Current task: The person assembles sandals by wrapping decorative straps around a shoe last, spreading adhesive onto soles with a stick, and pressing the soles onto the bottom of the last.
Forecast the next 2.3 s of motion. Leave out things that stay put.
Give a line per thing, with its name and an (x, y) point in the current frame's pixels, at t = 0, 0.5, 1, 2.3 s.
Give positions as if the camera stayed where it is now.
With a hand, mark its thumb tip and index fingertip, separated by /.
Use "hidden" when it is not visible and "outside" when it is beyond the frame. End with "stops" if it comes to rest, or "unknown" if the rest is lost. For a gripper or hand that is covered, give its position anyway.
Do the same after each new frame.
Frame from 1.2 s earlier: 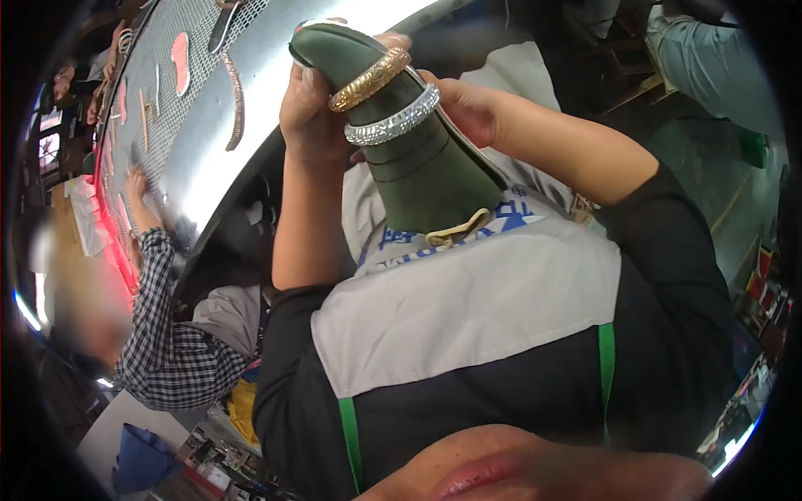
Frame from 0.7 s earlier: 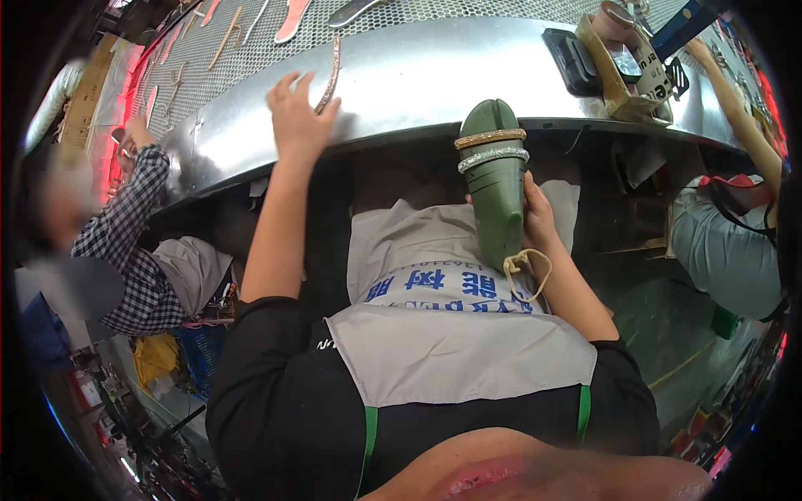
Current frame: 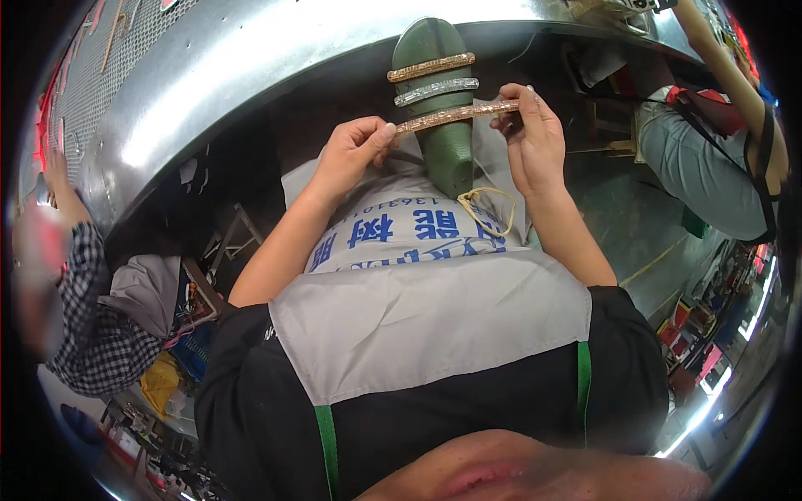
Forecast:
green shoe last with gold and silver straps: (439, 105) (439, 105) (420, 89) (426, 117)
rose-gold glitter strap: (451, 114) (404, 48) (354, 79) (268, 245)
left hand: (391, 128)/(396, 140) (374, 102)/(384, 110) (367, 107)/(378, 117) (358, 141)/(367, 130)
right hand: (527, 91)/(505, 90) (522, 66)/(490, 69) (464, 81)/(437, 87) (397, 130)/(376, 119)

